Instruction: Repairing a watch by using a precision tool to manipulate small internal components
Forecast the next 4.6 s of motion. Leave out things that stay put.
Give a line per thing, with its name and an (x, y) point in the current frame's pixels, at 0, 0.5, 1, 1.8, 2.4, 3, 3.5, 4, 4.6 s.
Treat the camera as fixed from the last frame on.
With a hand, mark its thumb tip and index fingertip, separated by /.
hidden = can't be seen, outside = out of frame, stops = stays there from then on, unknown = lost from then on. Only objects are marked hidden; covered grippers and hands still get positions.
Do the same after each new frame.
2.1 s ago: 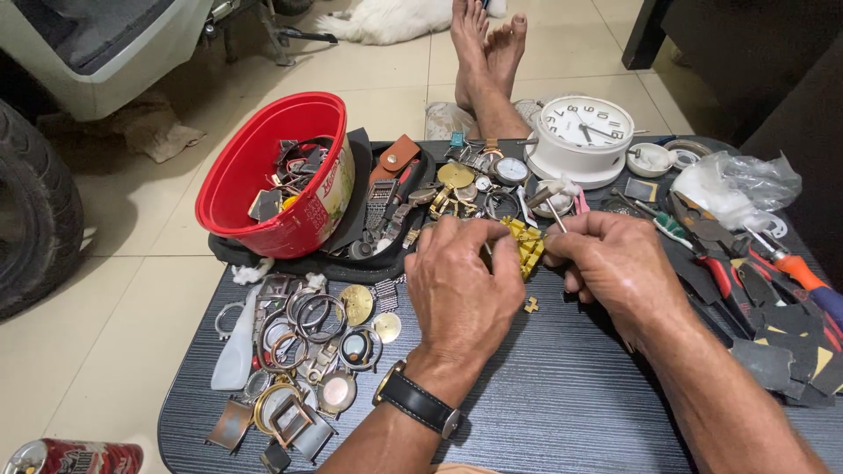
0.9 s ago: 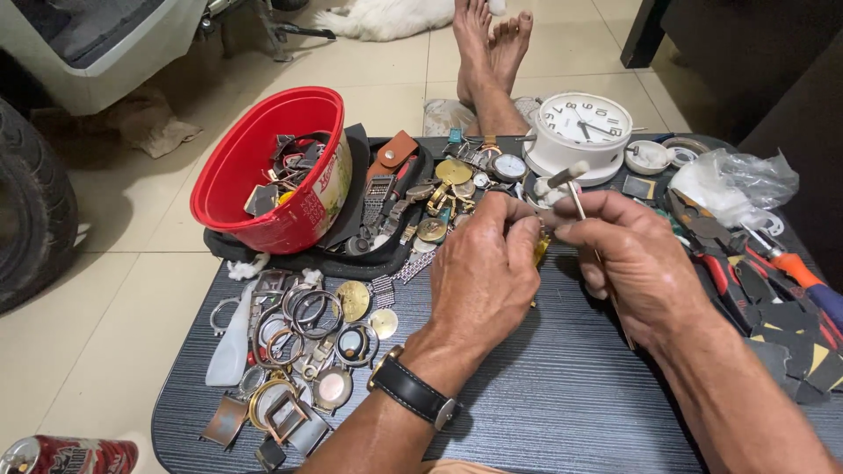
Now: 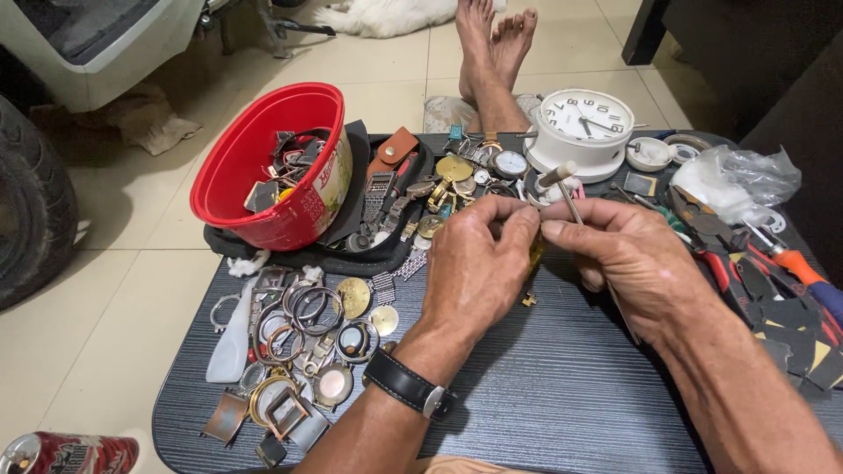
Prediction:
yellow slotted band holder block: (536, 252) (536, 252) (536, 252) (536, 252) (536, 252) (524, 247) (527, 242) stops
left hand: (525, 219)/(526, 224) (530, 238)/(521, 233) (509, 238)/(504, 235) (505, 243)/(505, 242) (492, 250)/(508, 242) (510, 248)/(509, 240) (510, 229)/(508, 233) (500, 240)/(503, 241) (505, 220)/(506, 220)
right hand: (556, 235)/(544, 219) (553, 236)/(547, 217) (551, 239)/(543, 228) (551, 246)/(540, 238) (546, 243)/(543, 228) (544, 244)/(543, 234) (538, 243)/(539, 234) stops

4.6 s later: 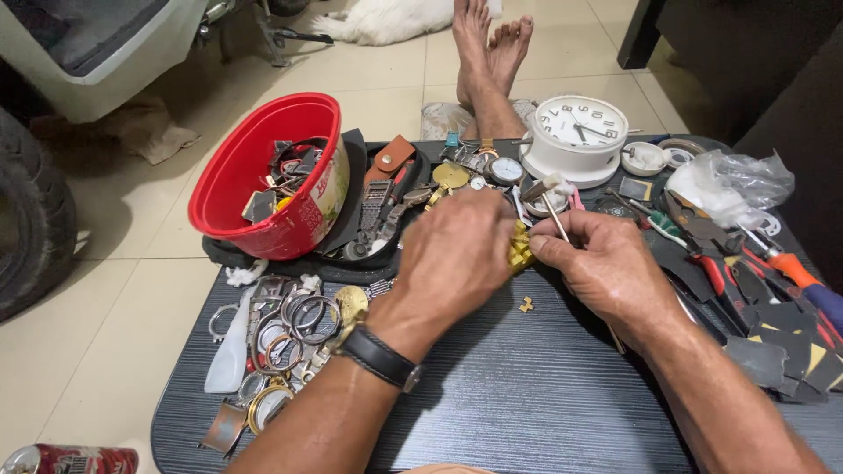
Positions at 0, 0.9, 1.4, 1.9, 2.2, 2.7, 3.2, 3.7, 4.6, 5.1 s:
left hand: (501, 227)/(503, 226) (506, 244)/(515, 235) (495, 232)/(504, 223) (498, 240)/(505, 222) (496, 236)/(510, 228) (494, 239)/(504, 231) (494, 236)/(503, 226) (482, 216)/(480, 186) (490, 213)/(493, 207) (489, 214)/(496, 210)
right hand: (533, 249)/(533, 241) (529, 235)/(534, 225) (530, 236)/(535, 225) (530, 236)/(533, 225) (527, 243)/(532, 228) (531, 247)/(534, 233) (536, 245)/(536, 233) (519, 236)/(537, 239) (531, 236)/(536, 234) (534, 236)/(536, 236)

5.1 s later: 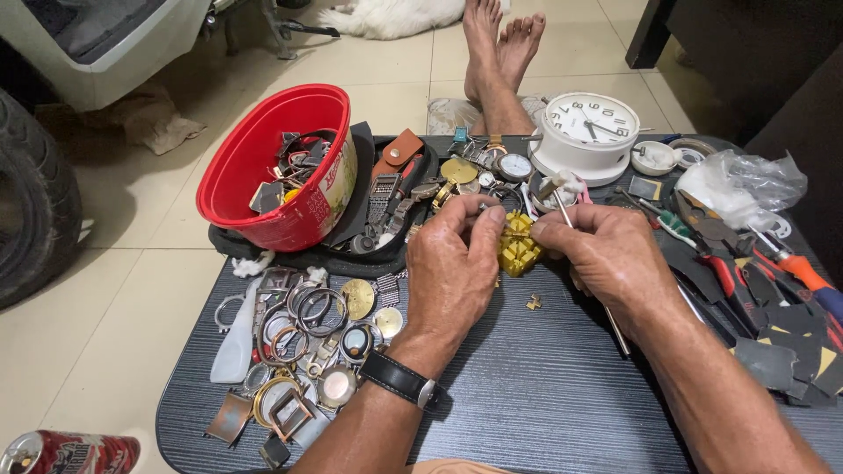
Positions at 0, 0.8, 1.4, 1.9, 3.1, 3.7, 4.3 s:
thin metal pin punch: (482, 207) (489, 208) (497, 216) (474, 203) (489, 205) stops
left hand: (493, 212)/(500, 208) (494, 209)/(504, 207) (501, 212)/(509, 216) (491, 200)/(483, 197) (503, 213)/(497, 198) stops

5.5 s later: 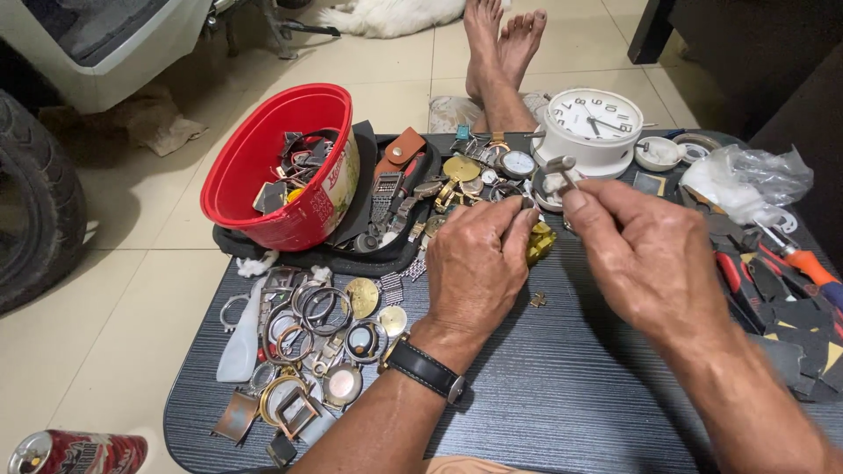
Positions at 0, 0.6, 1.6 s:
small watchmaker's hammer: (574, 188) (568, 207) (566, 216)
thin metal pin punch: (527, 204) (496, 196) (500, 205)
left hand: (528, 215)/(525, 212) (504, 211)/(500, 196) (509, 218)/(508, 216)
right hand: (579, 204)/(571, 192) (574, 228)/(575, 216) (555, 239)/(554, 234)

